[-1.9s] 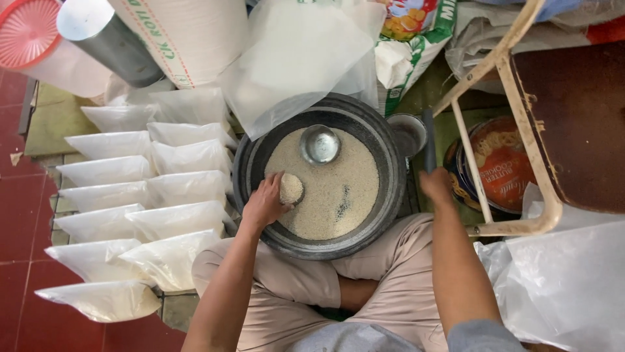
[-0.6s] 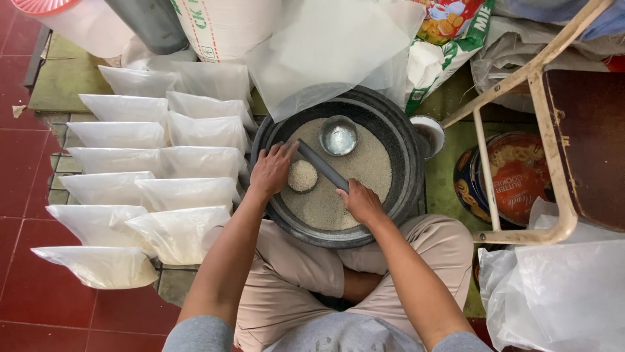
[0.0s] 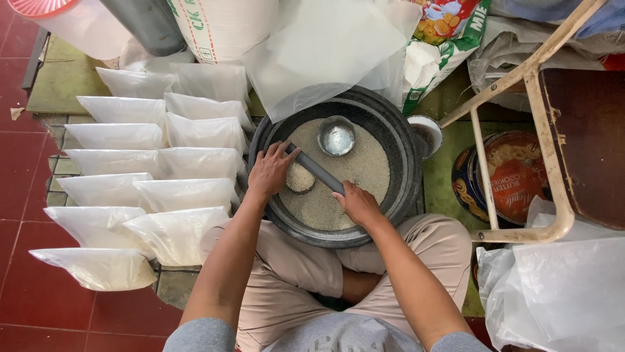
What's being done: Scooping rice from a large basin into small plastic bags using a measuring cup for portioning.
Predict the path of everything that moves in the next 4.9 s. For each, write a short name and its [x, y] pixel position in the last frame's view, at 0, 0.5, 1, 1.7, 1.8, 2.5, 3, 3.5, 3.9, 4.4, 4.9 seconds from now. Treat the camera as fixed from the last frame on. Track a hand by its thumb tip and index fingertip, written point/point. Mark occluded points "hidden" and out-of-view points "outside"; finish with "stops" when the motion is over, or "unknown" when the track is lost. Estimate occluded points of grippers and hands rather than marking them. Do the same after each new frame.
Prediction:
gray plastic pipe: [318, 171] [319, 170] [317, 173] [317, 172] [316, 174] [317, 173] [311, 184] [314, 171] [319, 180] [408, 143] [447, 155]
left hand: [281, 167]/[297, 149] [281, 165]/[297, 149] [284, 161]/[294, 151] [286, 164]/[296, 153] [286, 163]/[295, 154] [284, 164]/[294, 154] [282, 163]/[285, 162] [282, 159]/[289, 144] [289, 169]/[292, 154] [284, 156]/[279, 139] [290, 156]/[285, 142]
right hand: [335, 195]/[345, 191] [336, 193]/[346, 190] [334, 197]/[343, 191] [333, 196]/[343, 192] [333, 197]/[343, 192] [332, 196]/[343, 193] [328, 203]/[337, 199] [330, 197]/[340, 193] [329, 195]/[337, 185] [416, 175]/[431, 166] [445, 176]/[461, 176]

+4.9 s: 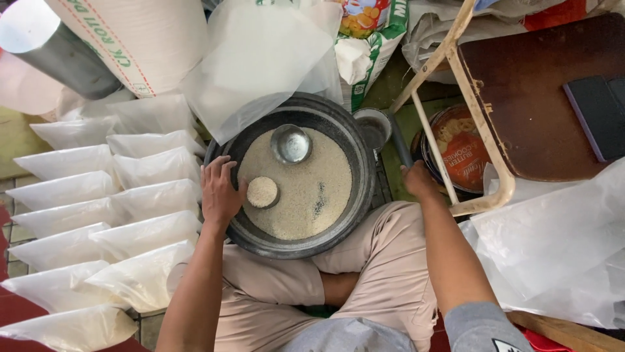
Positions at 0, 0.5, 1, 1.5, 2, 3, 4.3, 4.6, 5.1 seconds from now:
gray plastic pipe: [401, 147] [398, 156] [396, 163] stops
small metal measuring cup: [263, 193] [263, 193] [263, 193] [263, 193] [263, 193] [263, 193] [278, 192] [316, 178] [338, 173]
wide metal measuring cup: [290, 145] [290, 145] [290, 145] [293, 146] [314, 162] [285, 151] [287, 151] [287, 151] [292, 151]
left hand: [242, 178]/[234, 165] [245, 179]/[237, 166] [244, 177]/[234, 164] [239, 177]/[233, 166] [242, 177]/[234, 168] [238, 176]/[233, 168] [236, 180]/[235, 165] [276, 187]/[275, 159] [292, 170]/[296, 169]
right hand: [404, 167]/[420, 164] [408, 165]/[414, 165] [296, 171]/[283, 127] [292, 165]/[279, 128] [305, 174]/[308, 137] [282, 169]/[275, 132] [277, 214]/[272, 173] [308, 200]/[313, 157] [325, 189]/[344, 149]

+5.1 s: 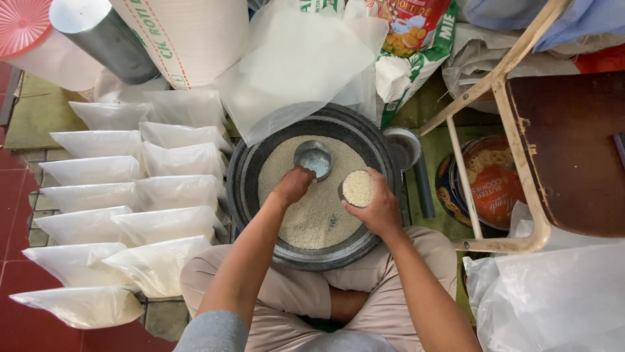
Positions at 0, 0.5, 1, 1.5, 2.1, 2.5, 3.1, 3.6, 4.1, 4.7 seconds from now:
small metal measuring cup: [357, 189] [355, 189] [345, 172] [339, 161] [334, 160] stops
left hand: [310, 179]/[313, 179] [310, 185]/[314, 176] [272, 191]/[272, 184] [261, 187]/[259, 186] [266, 193]/[263, 182] stops
right hand: [343, 204]/[368, 167] [342, 204]/[367, 166] [334, 187]/[363, 146] [336, 175]/[349, 134] [332, 176]/[338, 142] [333, 175]/[334, 141] [329, 174]/[327, 143] [331, 175]/[327, 145] stops

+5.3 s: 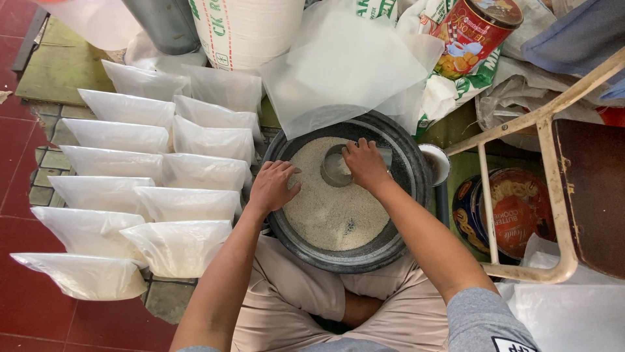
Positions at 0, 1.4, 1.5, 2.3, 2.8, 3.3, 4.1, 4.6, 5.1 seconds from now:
small metal measuring cup: [362, 160] [363, 162] [363, 162] [360, 158] [361, 155] [363, 158] [333, 182] [302, 185] [302, 182]
left hand: [299, 183]/[297, 172] [300, 183]/[297, 172] [300, 182]/[297, 172] [298, 182]/[296, 172] [298, 183]/[295, 172] [297, 182]/[293, 173] [343, 203]/[332, 157] [310, 200]/[301, 165] [310, 198]/[302, 163]
right hand: [357, 169]/[349, 150] [363, 180]/[345, 136] [363, 180]/[347, 136] [368, 158]/[351, 139] [371, 151]/[352, 132] [357, 177]/[372, 136] [339, 204]/[355, 164] [428, 174]/[425, 183] [439, 178]/[427, 186]

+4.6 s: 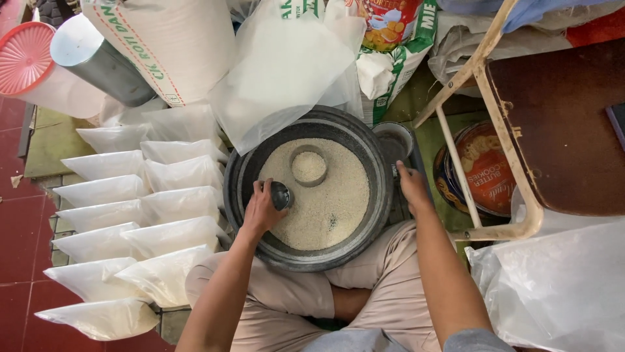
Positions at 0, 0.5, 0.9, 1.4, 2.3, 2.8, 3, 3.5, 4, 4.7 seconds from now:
green and white patterned mug: [393, 145] [412, 138] [383, 154] [347, 191] [353, 179] [336, 208] [341, 192] [337, 198] [321, 219] [309, 222]
left hand: [285, 210]/[270, 179] [285, 209]/[270, 177] [283, 203]/[267, 175] [297, 225]/[280, 219] [308, 229]/[295, 210] [302, 222]/[300, 219] [301, 219]/[306, 200] [304, 225]/[303, 222] [293, 223]/[289, 220] [284, 210]/[287, 201]
right hand: [400, 158]/[404, 167] [413, 159]/[405, 170] [386, 185]/[396, 187] [343, 216]/[357, 208] [351, 200]/[335, 174] [324, 232]/[339, 190] [336, 219]/[341, 176] [328, 225]/[336, 184] [294, 231]/[324, 204] [302, 219]/[329, 202]

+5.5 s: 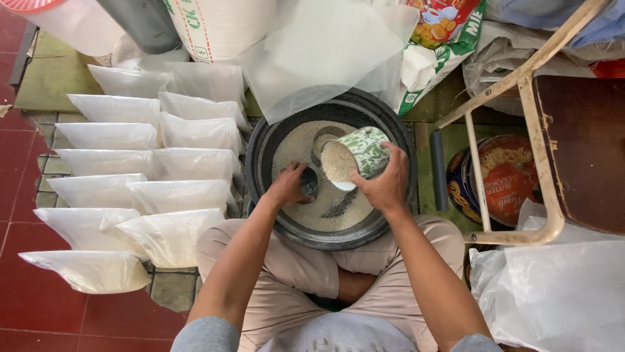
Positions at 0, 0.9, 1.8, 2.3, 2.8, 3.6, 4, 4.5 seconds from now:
small metal measuring cup: [307, 181] [306, 177] [306, 175] [305, 174] [304, 174] [296, 168] stops
green and white patterned mug: [355, 157] [335, 147] [330, 139] [324, 137] [320, 136] [363, 173] [355, 178] [329, 193]
left hand: [308, 200]/[305, 163] [307, 197]/[300, 159] [309, 195]/[299, 160] [307, 195]/[298, 161] [307, 195]/[298, 162] [304, 185]/[287, 152] [295, 187]/[272, 153] [299, 213]/[294, 203]
right hand: [353, 171]/[382, 141] [327, 171]/[353, 135] [322, 168]/[343, 128] [316, 169]/[338, 128] [311, 168]/[332, 132] [345, 187]/[378, 155] [333, 187]/[367, 164] [320, 212]/[341, 176]

